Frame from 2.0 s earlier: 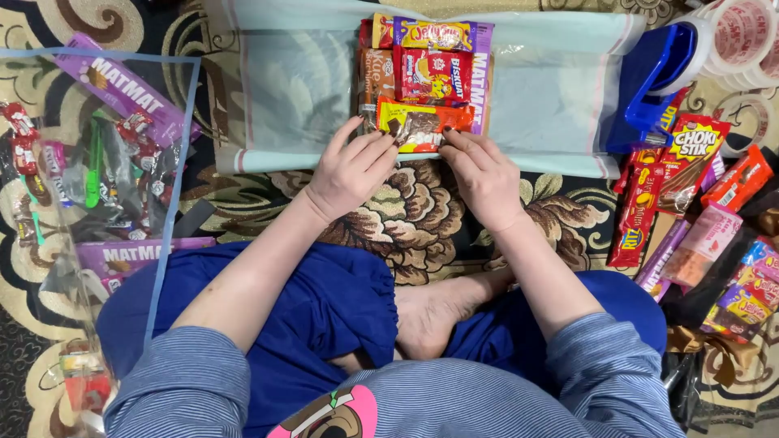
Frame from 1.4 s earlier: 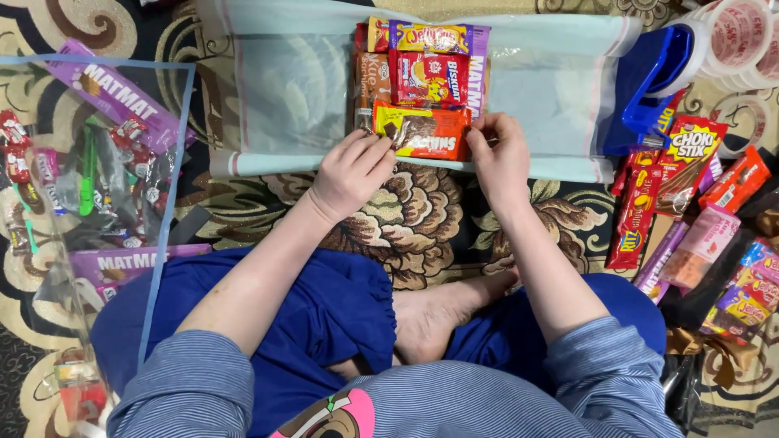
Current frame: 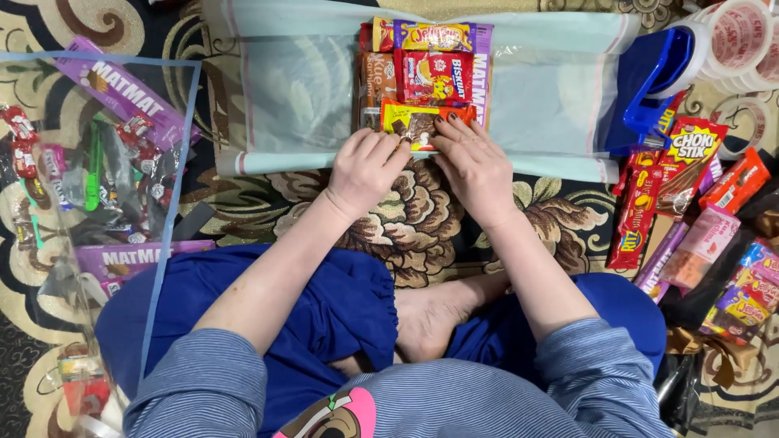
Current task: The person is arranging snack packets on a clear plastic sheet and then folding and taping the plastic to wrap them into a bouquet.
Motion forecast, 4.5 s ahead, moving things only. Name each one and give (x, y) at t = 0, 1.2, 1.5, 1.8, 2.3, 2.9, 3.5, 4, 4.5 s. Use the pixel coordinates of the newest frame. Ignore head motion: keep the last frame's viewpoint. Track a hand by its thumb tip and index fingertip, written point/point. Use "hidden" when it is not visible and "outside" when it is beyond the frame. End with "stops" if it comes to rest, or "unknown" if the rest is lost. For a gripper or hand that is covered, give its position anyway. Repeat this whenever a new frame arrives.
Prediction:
orange and yellow Snaps packet: (426, 125) (436, 141) (433, 142) (427, 141) (423, 137) stops
right hand: (434, 150)/(434, 138) (650, 133)/(647, 135) (642, 164)/(638, 164) (626, 163)/(623, 161) (528, 160)/(529, 154) (427, 160)/(425, 155) (427, 160)/(437, 153) (429, 157)/(439, 154) (425, 166)/(445, 161)

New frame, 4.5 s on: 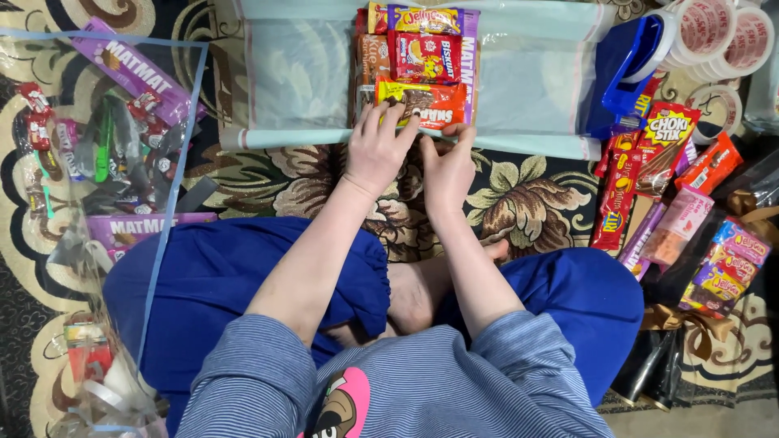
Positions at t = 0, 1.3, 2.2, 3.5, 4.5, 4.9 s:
clear plastic sheet with blue border: (95, 201) (95, 201) (95, 201) (437, 60) (416, 90) (427, 106)
orange and yellow Snaps packet: (421, 105) (419, 120) stops
left hand: (413, 118)/(414, 117) (398, 225)/(353, 185) (400, 222)/(362, 180) (472, 125)/(485, 113) (461, 171)/(467, 131) (404, 151)/(412, 140)
right hand: (426, 140)/(445, 134) (577, 200)/(582, 184) (478, 192)/(516, 175) (468, 199)/(509, 183) stops

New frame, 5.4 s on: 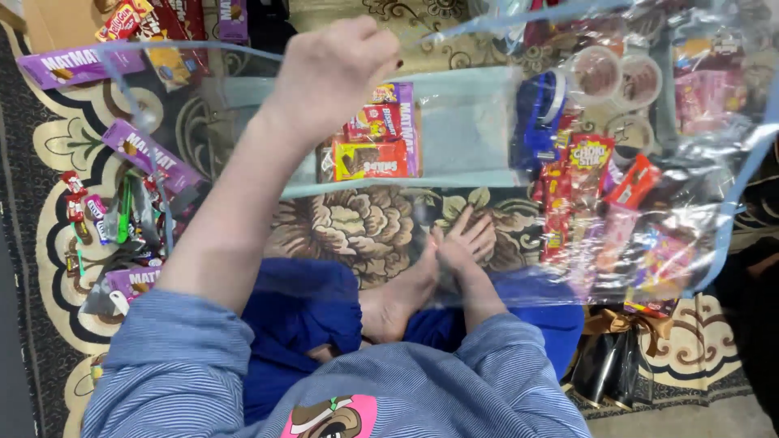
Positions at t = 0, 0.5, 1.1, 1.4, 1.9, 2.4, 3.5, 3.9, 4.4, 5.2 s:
clear plastic sheet with blue border: (450, 164) (387, 150) (374, 152) (370, 135) (371, 151) (391, 155) (417, 235) (416, 236) (403, 251) (414, 245)
left hand: (388, 56)/(376, 56) (378, 73)/(383, 36) (391, 142)/(376, 109) (389, 131)/(375, 94) (379, 135)/(372, 106) (234, 165)/(233, 161) (324, 314)/(333, 318) (309, 301)/(318, 301) (284, 271)/(286, 270) (329, 321)/(344, 309)
right hand: (435, 227)/(473, 208) (434, 227)/(473, 210) (436, 224)/(472, 208) (437, 226)/(472, 208) (435, 229)/(469, 211) (438, 230)/(473, 213) (346, 292)/(349, 285) (415, 251)/(408, 242) (314, 393)/(310, 368) (373, 333)/(367, 327)

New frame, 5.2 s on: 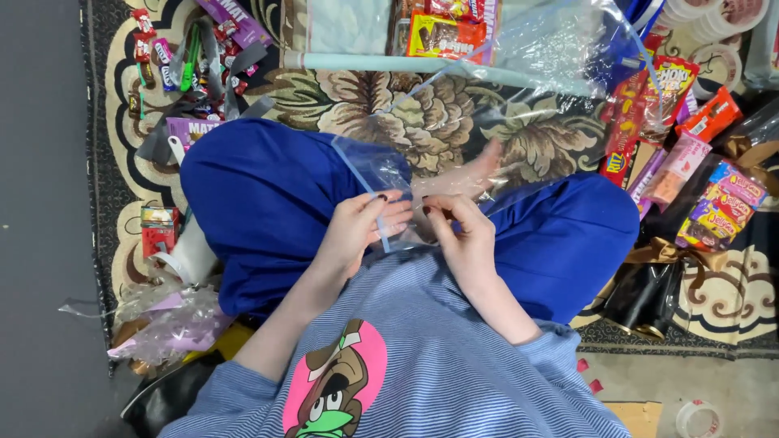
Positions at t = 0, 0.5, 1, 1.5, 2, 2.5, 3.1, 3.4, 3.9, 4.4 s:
clear plastic sheet with blue border: (487, 134) (484, 126) (462, 130) (352, 178) (318, 207) (309, 207) (353, 171) (336, 153) (339, 159) (340, 159)
left hand: (385, 198)/(397, 192) (397, 198)/(410, 188) (347, 192)/(359, 178) (219, 230)/(221, 225) (166, 255)/(164, 264) (156, 272)/(159, 275) (262, 227)/(259, 207) (373, 251)/(376, 233) (362, 228)/(368, 229) (386, 234)/(389, 236)
right hand: (430, 212)/(426, 204) (390, 234)/(398, 228) (468, 196)/(466, 196) (475, 198)/(465, 184) (395, 175)/(395, 169) (377, 170)/(382, 170) (399, 207)/(395, 192) (370, 236)/(370, 217) (385, 231)/(373, 222) (393, 232)/(382, 213)

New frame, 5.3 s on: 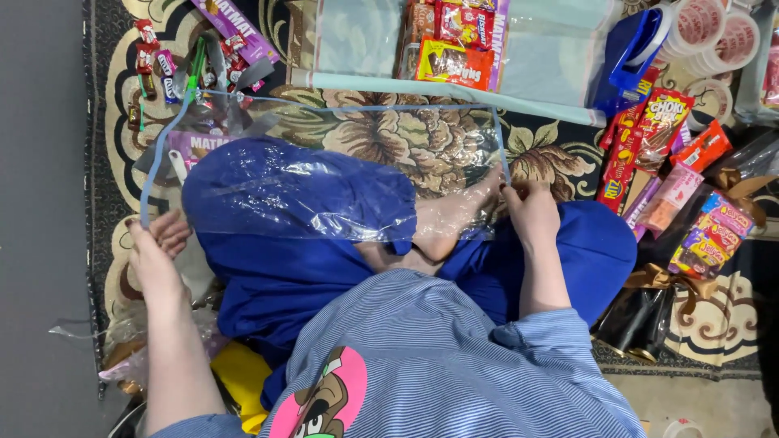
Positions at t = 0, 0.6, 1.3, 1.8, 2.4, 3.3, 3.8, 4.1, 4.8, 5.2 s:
clear plastic sheet with blue border: (335, 170) (361, 174) outside outside outside outside (476, 7) (475, 10) (478, 23) (478, 22)
light blue wrapping paper with stacked snack packets: (453, 43) (453, 43) (453, 43) (453, 43) (453, 43) (469, 48) (472, 56) (471, 55) (470, 59) (470, 62)
orange and yellow Snaps packet: (454, 64) (454, 64) (454, 64) (454, 64) (454, 64) (472, 63) (470, 76) (468, 77) (466, 82) (464, 86)
left hand: (130, 225)/(177, 212) (182, 184)/(189, 173) (287, 16)/outside (374, 9)/outside (442, 58)/(443, 15) (451, 50)/(464, 44) (445, 64)/(454, 49) (456, 79)/(451, 66) (446, 66)/(460, 86) (437, 70)/(458, 73)
right hand: (508, 190)/(515, 189) (542, 200)/(542, 173) (698, 90)/(744, 53) (650, 43)/(693, 6) (487, 47)/(498, 5) outside outside outside outside outside

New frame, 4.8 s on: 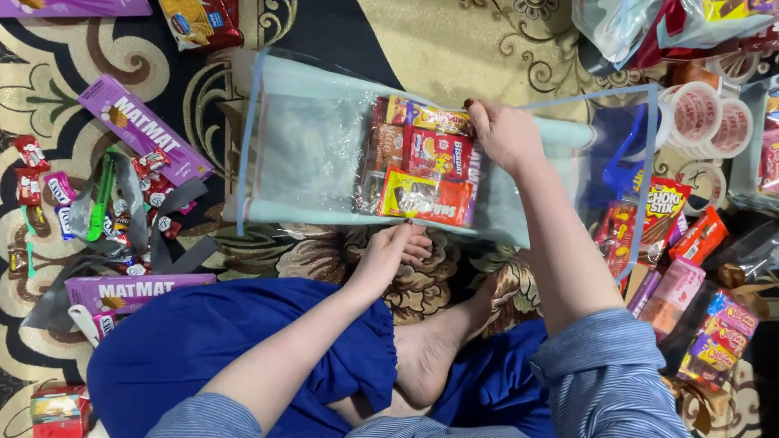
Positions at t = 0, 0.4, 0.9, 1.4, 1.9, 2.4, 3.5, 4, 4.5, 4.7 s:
clear plastic sheet with blue border: (438, 168) (438, 168) (414, 209) (464, 346) (437, 234) (402, 222) (406, 231) (412, 235) (407, 237) (404, 238)
light blue wrapping paper with stacked snack packets: (424, 161) (424, 163) (401, 188) (455, 307) (424, 210) (392, 206) (399, 213) (406, 214) (399, 215) (397, 217)
left hand: (409, 221)/(425, 232) (400, 225)/(421, 220) (358, 198)/(392, 194) (414, 339)/(451, 261) (424, 180)/(450, 171) (421, 286)/(431, 203) (395, 286)/(435, 211) (397, 289)/(433, 209) (379, 183)/(382, 169) (375, 186)/(377, 183)
right hand: (470, 107)/(470, 116) (455, 110)/(468, 114) (482, 262)/(504, 205) (553, 380)/(556, 388) (431, 277)/(428, 271) (422, 279)/(446, 255) (555, 227)/(547, 224) (449, 204)/(442, 180) (447, 205)/(448, 184) (445, 207)/(446, 187)

